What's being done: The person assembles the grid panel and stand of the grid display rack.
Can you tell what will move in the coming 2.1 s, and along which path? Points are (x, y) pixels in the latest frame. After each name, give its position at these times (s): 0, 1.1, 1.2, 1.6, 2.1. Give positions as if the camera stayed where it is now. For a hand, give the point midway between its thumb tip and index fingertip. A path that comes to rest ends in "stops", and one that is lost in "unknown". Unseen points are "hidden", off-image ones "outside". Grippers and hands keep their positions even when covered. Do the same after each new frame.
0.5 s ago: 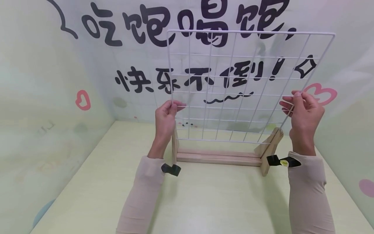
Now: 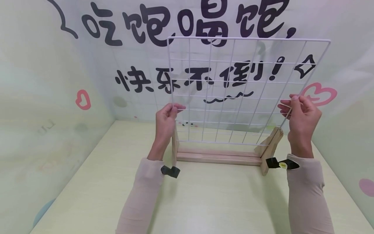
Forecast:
white wire grid panel: (238, 94) (235, 103) (235, 104) (235, 107) (234, 110)
left hand: (175, 107) (174, 114) (174, 114) (174, 116) (174, 118)
right hand: (286, 95) (281, 102) (280, 103) (278, 106) (276, 110)

